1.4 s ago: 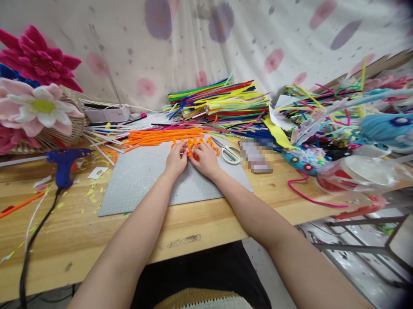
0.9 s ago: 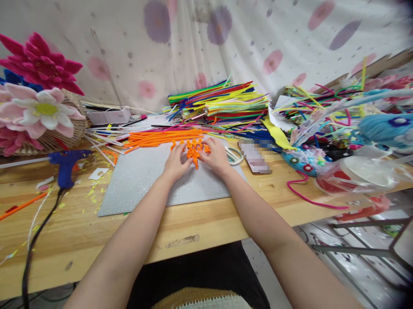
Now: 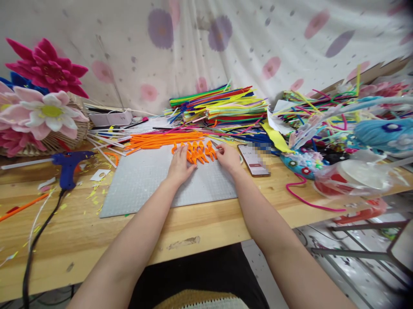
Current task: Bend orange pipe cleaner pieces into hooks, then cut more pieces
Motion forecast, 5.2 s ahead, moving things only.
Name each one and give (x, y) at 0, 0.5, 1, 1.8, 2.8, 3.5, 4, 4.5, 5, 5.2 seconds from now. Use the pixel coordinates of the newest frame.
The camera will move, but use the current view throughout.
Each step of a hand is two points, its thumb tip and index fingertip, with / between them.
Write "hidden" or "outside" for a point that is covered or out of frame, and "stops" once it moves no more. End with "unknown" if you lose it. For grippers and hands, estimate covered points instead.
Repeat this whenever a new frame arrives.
pile of orange pipe cleaner hooks: (199, 152) (196, 153) (193, 153) (197, 147) (187, 153) stops
short orange pipe cleaner piece: hidden hidden hidden hidden hidden (148, 164) (147, 168) (143, 176) stops
orange pipe cleaner: hidden hidden hidden hidden hidden hidden hidden (154, 132) (152, 121) (158, 129)
left hand: (195, 165)/(189, 145) (191, 162)/(183, 143) (191, 162)/(187, 148) (166, 140)/(167, 136) (152, 150)/(153, 149) (152, 167)/(154, 164) (150, 165)/(153, 162) (130, 153)/(117, 141) (145, 150)/(153, 154) (162, 157)/(165, 161)
right hand: (217, 152)/(215, 148) (204, 155)/(206, 144) (191, 166)/(194, 147) (203, 149)/(204, 144) (209, 150)/(206, 148) (175, 141)/(170, 139) (177, 138)/(174, 139) (176, 124)/(171, 124) (162, 124)/(163, 131) (163, 138)/(166, 141)

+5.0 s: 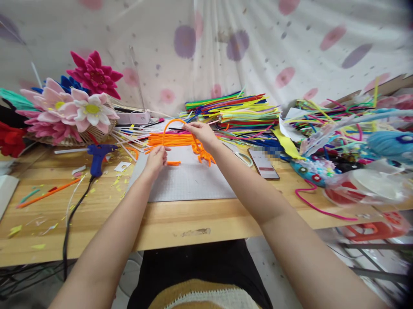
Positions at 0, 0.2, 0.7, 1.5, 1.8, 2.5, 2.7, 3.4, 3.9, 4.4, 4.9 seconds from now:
white-handled scissors: (241, 156) (241, 156) (241, 156) (241, 156) (241, 156) (241, 156) (241, 156) (242, 156) (205, 147) (190, 154) (195, 151)
orange pipe cleaner: (173, 121) (178, 128) (179, 138) (185, 147) (187, 153) (185, 153) (175, 148) (170, 146) (170, 152) (172, 152) (178, 152)
left hand: (164, 147)/(170, 151) (178, 154)/(180, 158) (184, 163)/(185, 165) (185, 173)/(181, 176) (185, 173)/(183, 174) (182, 170)/(180, 168) (175, 164)/(174, 163) (165, 158)/(166, 158) (164, 159)/(166, 161) (165, 159)/(168, 160) (168, 160)/(171, 160)
right hand: (182, 124)/(182, 130) (182, 136)/(183, 140) (183, 148)/(184, 149) (188, 148)/(188, 148) (193, 146)/(194, 147) (195, 147)/(196, 146) (220, 145)/(219, 141) (243, 159)/(248, 161) (211, 135)/(196, 154) (199, 142)/(180, 162) (207, 141)/(185, 156)

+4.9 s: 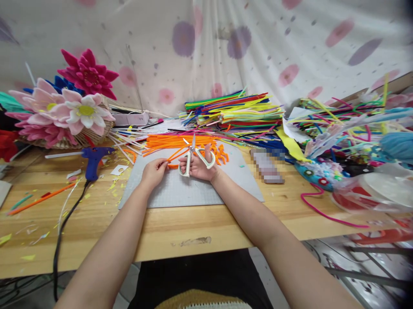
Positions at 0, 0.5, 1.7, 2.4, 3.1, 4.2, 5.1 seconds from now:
white-handled scissors: (195, 154) (195, 154) (211, 142) (216, 147) (217, 148) (209, 127) (196, 119)
orange pipe cleaner: (177, 154) (179, 154) (163, 145) (178, 162) stops
orange pipe cleaner: hidden hidden hidden hidden hidden (190, 126) (179, 130)
left hand: (167, 163)/(170, 163) (167, 163)/(170, 165) (156, 157)/(158, 157) (165, 166)/(171, 160) (161, 147)/(161, 148) (164, 148)/(168, 149) (162, 149)/(165, 148)
right hand: (208, 143)/(184, 159) (206, 142)/(191, 157) (205, 138)/(203, 140) (211, 142)/(204, 153) (209, 144)/(203, 155) (199, 138)/(200, 131) (187, 129)/(191, 129)

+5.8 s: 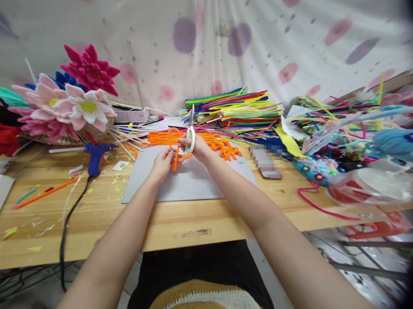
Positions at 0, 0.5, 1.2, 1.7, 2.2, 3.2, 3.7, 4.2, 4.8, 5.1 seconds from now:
white-handled scissors: (191, 133) (191, 135) (202, 142) (196, 153) (201, 150) (204, 148) (214, 142) (214, 143) (205, 127) (215, 120)
orange pipe cleaner: (174, 131) (176, 133) (172, 148) (181, 148) (191, 150) (174, 138) (173, 159) stops
orange pipe cleaner: hidden hidden hidden hidden hidden hidden hidden (182, 133) (188, 130) (187, 124)
left hand: (176, 150)/(177, 151) (178, 151)/(178, 153) (166, 153)/(169, 157) (172, 153)/(174, 157) (180, 158)/(182, 164) (159, 149)/(163, 151) (170, 144)/(169, 141) (165, 137)/(167, 138) (176, 134)/(175, 136) (170, 140)/(176, 144)
right hand: (177, 140)/(182, 138) (177, 142)/(183, 141) (202, 133)/(195, 150) (204, 140)/(189, 162) (210, 138)/(192, 154) (211, 137)/(199, 156) (214, 136)/(208, 148) (210, 141)/(208, 149) (199, 136)/(203, 130) (199, 128)/(203, 128)

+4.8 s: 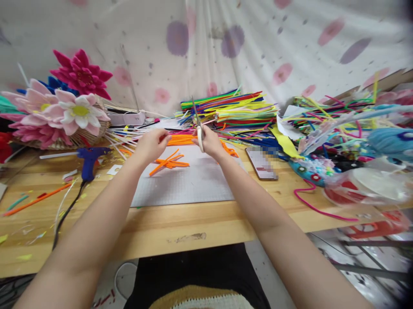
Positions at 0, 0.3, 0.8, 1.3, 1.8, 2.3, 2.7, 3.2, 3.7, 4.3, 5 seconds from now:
white-handled scissors: (199, 129) (209, 122) (194, 137) (188, 139) (194, 140) (191, 159) (194, 154) (195, 152) (200, 149) (208, 145) (207, 145)
orange pipe cleaner: (182, 132) (181, 127) (176, 136) (175, 139) (174, 150) (174, 152) (181, 154) (184, 153) (167, 143) (166, 160) (166, 160)
left hand: (170, 137)/(169, 139) (164, 143)/(170, 147) (178, 155)/(183, 155) (178, 156)/(182, 158) (169, 156)/(173, 158) (169, 157)/(170, 160) (177, 162)/(179, 166) (179, 163)/(183, 168) (163, 154)/(168, 153) (157, 148)/(157, 143) (163, 141)/(164, 141)
right hand: (193, 138)/(197, 132) (193, 130)/(197, 130) (181, 144)/(186, 142) (176, 151)/(182, 147) (188, 138)/(187, 147) (196, 146)/(183, 171) (199, 142)/(185, 162) (205, 140)/(190, 159) (210, 138)/(197, 158) (217, 136)/(203, 152) (209, 140)/(201, 153)

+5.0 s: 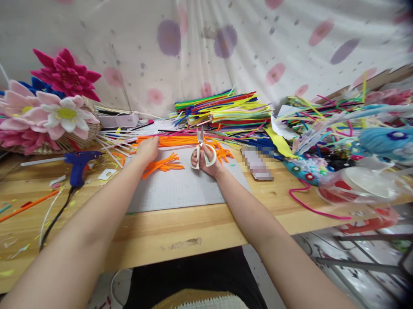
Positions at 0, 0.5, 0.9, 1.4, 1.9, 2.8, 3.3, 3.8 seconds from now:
left hand: (158, 144)/(159, 143) (165, 155)/(161, 154) (167, 164)/(164, 161) (161, 156)/(161, 157) (164, 170)/(161, 165) (166, 160)/(162, 162) (164, 157)/(160, 161) (162, 159)/(157, 162)

